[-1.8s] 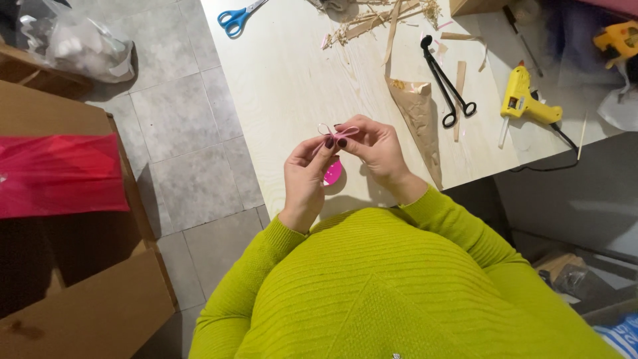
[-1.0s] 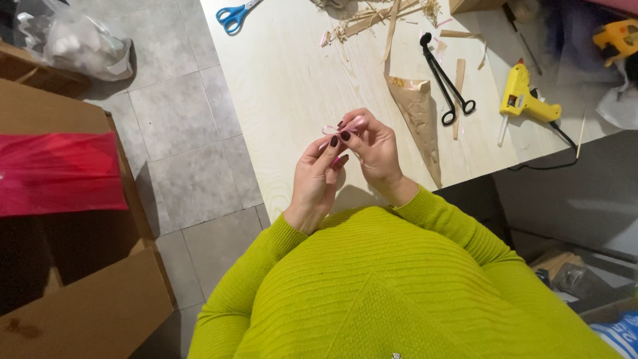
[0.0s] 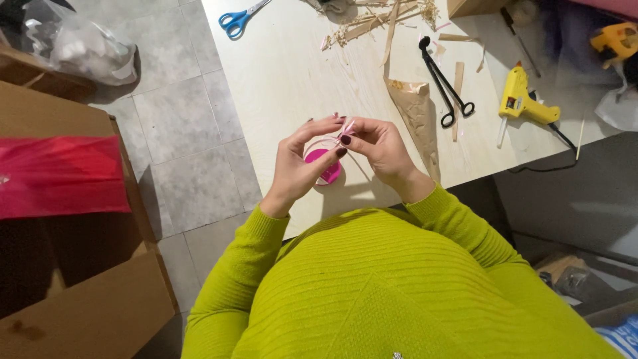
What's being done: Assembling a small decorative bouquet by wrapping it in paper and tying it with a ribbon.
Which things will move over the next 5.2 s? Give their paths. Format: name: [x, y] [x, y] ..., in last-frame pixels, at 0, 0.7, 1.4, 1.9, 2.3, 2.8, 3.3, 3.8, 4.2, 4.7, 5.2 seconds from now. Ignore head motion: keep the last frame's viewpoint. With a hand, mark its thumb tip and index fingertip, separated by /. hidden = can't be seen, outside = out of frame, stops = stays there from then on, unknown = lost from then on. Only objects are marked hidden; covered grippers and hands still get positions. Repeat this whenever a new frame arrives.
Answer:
thin pink ribbon bow: [342, 136] [338, 133] [338, 135] [338, 143] [337, 147] [337, 147] [329, 137] [332, 139] [337, 138] [339, 144] [341, 146]
left hand: [337, 152]/[340, 129] [329, 138]/[334, 133] [329, 142]/[334, 137] [334, 154]/[339, 145] [332, 157]/[336, 153] [333, 153]/[340, 150] [326, 138]/[332, 135] [328, 137]/[333, 136] [332, 146]/[338, 143] [337, 154]/[340, 153] [339, 155]/[344, 156]
right hand: [344, 140]/[344, 140] [346, 136]/[342, 139] [349, 131]/[345, 131] [340, 141]/[339, 143] [347, 152]/[342, 147] [347, 148]/[347, 144] [342, 156]/[342, 154] [339, 164]/[339, 163] [345, 136]/[344, 129] [344, 134]/[339, 136] [349, 141]/[343, 143]

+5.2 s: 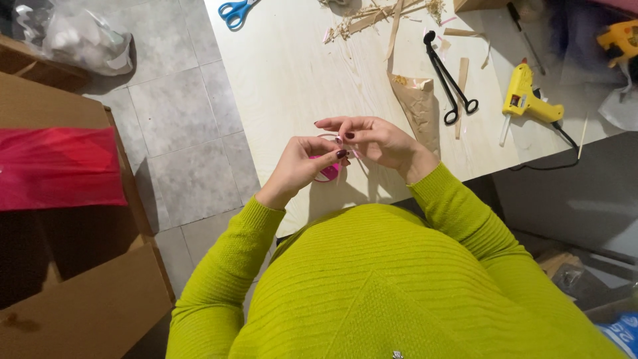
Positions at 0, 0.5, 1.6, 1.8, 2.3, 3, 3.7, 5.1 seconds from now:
thin pink ribbon bow: [342, 144] [341, 146] [340, 143] [336, 147] [335, 148] [335, 142] [330, 134] [332, 135]
left hand: [340, 152]/[345, 153] [340, 154]/[345, 155] [336, 161]/[341, 156] [334, 170]/[340, 164] [333, 155]/[333, 148] [327, 137]/[330, 134] [326, 141]/[319, 124] [328, 148]/[324, 129]
right hand: [351, 138]/[344, 140] [344, 139]/[343, 144] [344, 140]/[342, 140] [341, 149]/[339, 148] [339, 150]/[341, 151] [341, 150]/[341, 149] [351, 138]/[357, 135] [345, 126]/[340, 125]

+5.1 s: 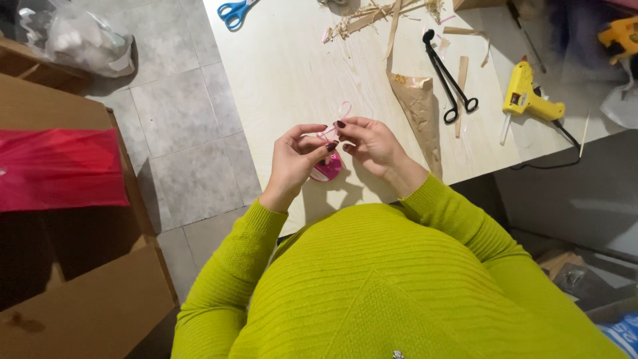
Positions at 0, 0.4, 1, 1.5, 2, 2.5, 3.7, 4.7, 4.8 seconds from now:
thin pink ribbon bow: [332, 135] [317, 137] [309, 135] [315, 136] [318, 136] [323, 133] [329, 141] stops
black wick trimmer scissors: [447, 78] [447, 78] [447, 78] [447, 78] [453, 68] [446, 54] stops
left hand: [328, 147]/[324, 128] [312, 136]/[312, 128] [306, 134]/[309, 132] [305, 131]/[311, 130] [313, 138]/[315, 132] [318, 136]/[319, 129] [324, 146]/[318, 131] stops
right hand: [344, 125]/[340, 124] [331, 106]/[329, 107] [309, 21]/[309, 16] [478, 121]/[488, 97] [466, 106]/[479, 89] [425, 117]/[423, 112] [338, 154]/[342, 152] [336, 127]/[333, 127] [337, 128]/[334, 123]

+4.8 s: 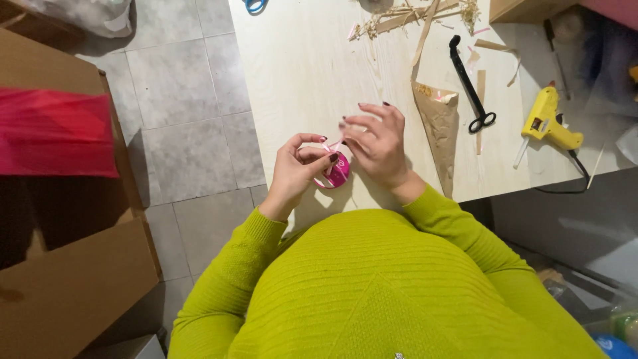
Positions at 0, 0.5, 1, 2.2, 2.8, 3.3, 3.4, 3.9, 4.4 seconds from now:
thin pink ribbon bow: [332, 150] [326, 149] [322, 154] [321, 167] [320, 168] [320, 169] [320, 169] [315, 158] [311, 125]
black wick trimmer scissors: [469, 86] [469, 86] [471, 85] [366, 178] [365, 180] [365, 182] [365, 183] [383, 171] [382, 194]
left hand: [331, 157]/[323, 142] [322, 155]/[321, 141] [319, 159]/[318, 148] [317, 176]/[319, 156] [316, 177]/[318, 155] [316, 177]/[319, 157] [317, 177]/[319, 157] [316, 164]/[315, 142] [312, 133]/[301, 108]
right hand: [345, 141]/[343, 137] [413, 132]/[411, 127] [480, 121]/[487, 111] [404, 190]/[390, 197] [406, 194]/[391, 200] [404, 202]/[393, 202] [404, 202]/[394, 203] [417, 192]/[403, 193] [417, 222]/[399, 203]

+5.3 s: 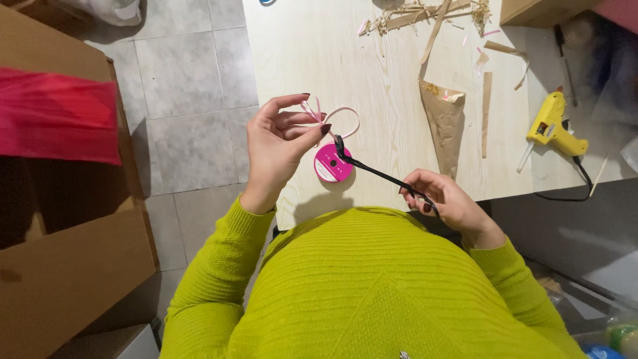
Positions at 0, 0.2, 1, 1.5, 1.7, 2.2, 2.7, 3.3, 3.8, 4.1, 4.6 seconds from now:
thin pink ribbon bow: [318, 121] [318, 121] [320, 122] [319, 122] [320, 125] [333, 129] [401, 162] hidden hidden hidden hidden
black wick trimmer scissors: [382, 177] [381, 175] [380, 176] [380, 155] [375, 121] [371, 93] [423, 118] stops
small bouquet in brown paper cone: [445, 122] [445, 122] [445, 122] [445, 122] [445, 122] [445, 122] [462, 118] [443, 122] [455, 131] [472, 127] [527, 158]
left hand: [321, 126]/[307, 98] [321, 127]/[307, 98] [322, 127]/[310, 100] [321, 128]/[307, 100] [322, 130]/[309, 101] [331, 137]/[329, 118] [400, 166]/[407, 138] [420, 163]/[416, 141] [471, 132]/[464, 124] [478, 139]/[472, 123] [499, 165]/[501, 106]
right hand: [419, 206]/[403, 192] [419, 205]/[403, 192] [414, 204]/[407, 196] [412, 190]/[407, 184] [393, 157]/[395, 148] [370, 131]/[378, 116] [452, 165]/[464, 155] [437, 149]/[452, 133] [429, 162]/[473, 142] [447, 187]/[489, 165] [504, 156]/[532, 155]

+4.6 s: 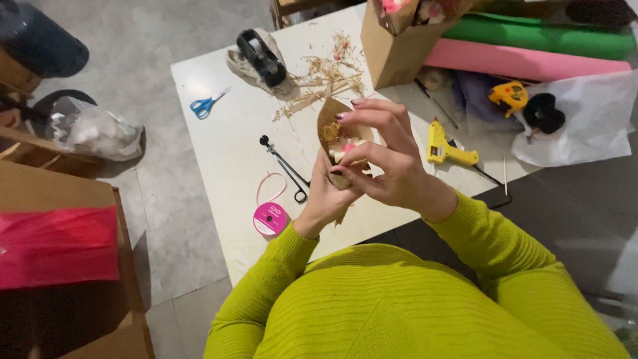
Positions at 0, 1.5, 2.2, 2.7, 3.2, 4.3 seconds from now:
small bouquet in brown paper cone: [341, 160] [315, 157] [305, 153] [304, 155] [309, 157] [289, 155]
left hand: [369, 179]/[351, 136] [341, 162]/[315, 119] [320, 140]/[309, 134] [321, 154]/[316, 138] [320, 162]/[308, 124] [298, 141]/[283, 132]
right hand: [339, 166]/[348, 157] [340, 201]/[338, 202] [353, 188]/[339, 174] [351, 187]/[336, 182] [353, 182]/[340, 184] [357, 194]/[362, 192]

